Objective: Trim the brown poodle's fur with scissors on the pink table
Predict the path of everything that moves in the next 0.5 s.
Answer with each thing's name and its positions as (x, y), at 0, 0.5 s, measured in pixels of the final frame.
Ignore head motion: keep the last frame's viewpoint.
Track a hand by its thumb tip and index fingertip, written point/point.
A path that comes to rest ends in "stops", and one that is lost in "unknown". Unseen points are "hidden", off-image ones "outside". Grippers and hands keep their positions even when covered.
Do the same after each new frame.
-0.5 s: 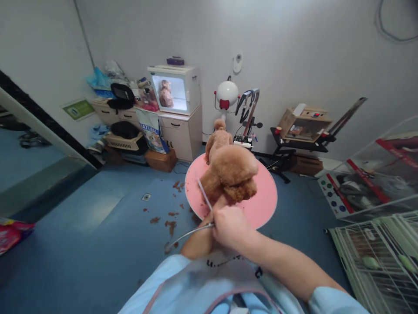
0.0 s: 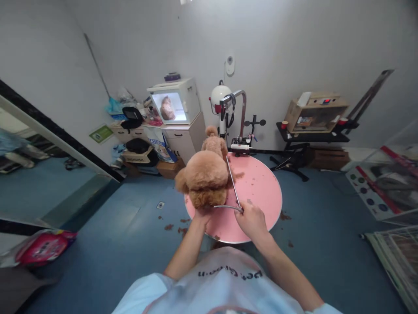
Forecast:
curved silver grooming scissors: (229, 208) (251, 213)
purple metal grooming comb: (233, 184) (253, 204)
left hand: (200, 195)/(208, 191) (180, 198)/(185, 191)
right hand: (241, 209)/(238, 211) (255, 217)/(254, 222)

